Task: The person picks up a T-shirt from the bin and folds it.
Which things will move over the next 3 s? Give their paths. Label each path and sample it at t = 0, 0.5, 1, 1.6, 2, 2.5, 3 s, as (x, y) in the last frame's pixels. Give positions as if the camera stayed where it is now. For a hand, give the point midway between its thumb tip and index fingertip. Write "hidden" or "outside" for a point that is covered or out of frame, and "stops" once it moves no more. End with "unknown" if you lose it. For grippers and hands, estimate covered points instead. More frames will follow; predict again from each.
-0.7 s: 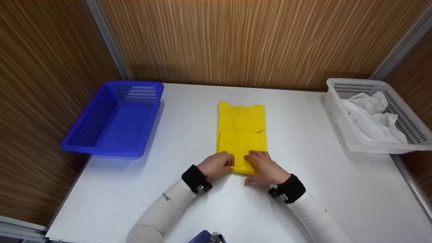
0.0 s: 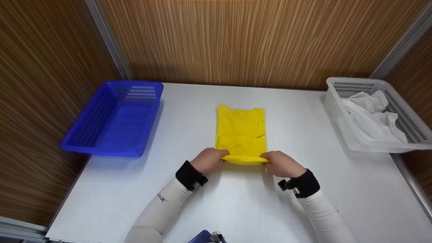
yellow T-shirt: (241, 136) (245, 149) (242, 142) (241, 143) (241, 144) (242, 140) (242, 140)
left hand: (231, 160) (231, 141) (229, 121) (226, 123) (223, 122) (246, 148) unknown
right hand: (266, 163) (268, 141) (264, 124) (265, 126) (269, 127) (248, 146) unknown

